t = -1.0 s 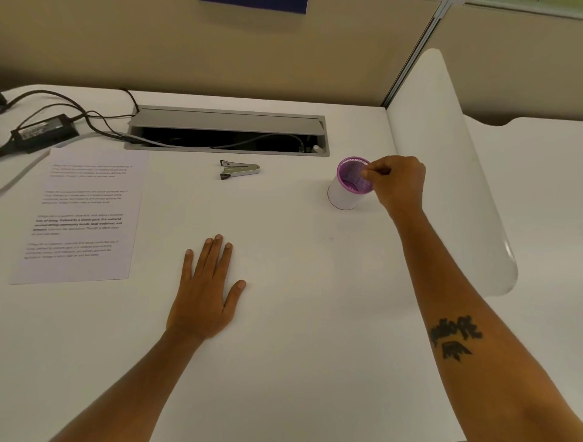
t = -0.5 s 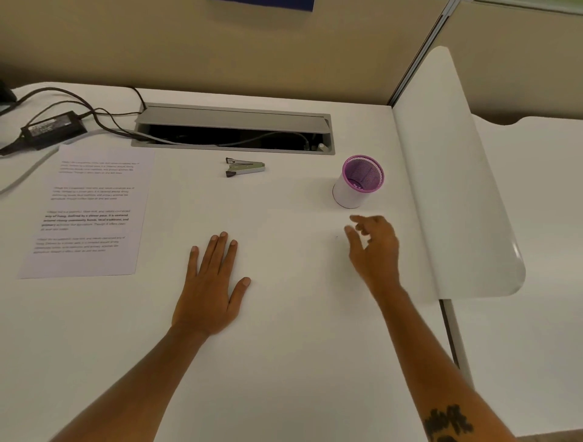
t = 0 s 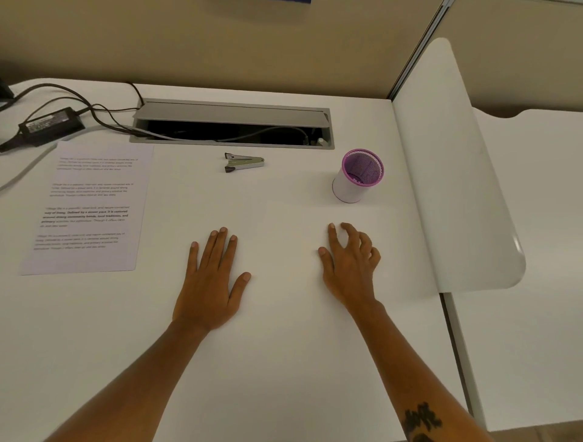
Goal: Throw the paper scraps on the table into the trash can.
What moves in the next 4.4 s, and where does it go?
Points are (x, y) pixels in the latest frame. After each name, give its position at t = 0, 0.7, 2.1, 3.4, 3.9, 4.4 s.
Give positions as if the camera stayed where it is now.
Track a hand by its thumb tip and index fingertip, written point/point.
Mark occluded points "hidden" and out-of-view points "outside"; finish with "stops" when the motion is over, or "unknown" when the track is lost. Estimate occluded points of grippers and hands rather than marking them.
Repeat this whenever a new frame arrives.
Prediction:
tiny paper scrap: (330, 232) (323, 232) (371, 160) hidden hidden hidden
tiny paper scrap: hidden hidden hidden (326, 237) (345, 201) (367, 160)
right hand: (326, 249)/(335, 229) (327, 231)/(329, 232) (379, 156)/(377, 161) (333, 237)/(331, 238) (338, 248)/(332, 238) (377, 161)/(373, 159)

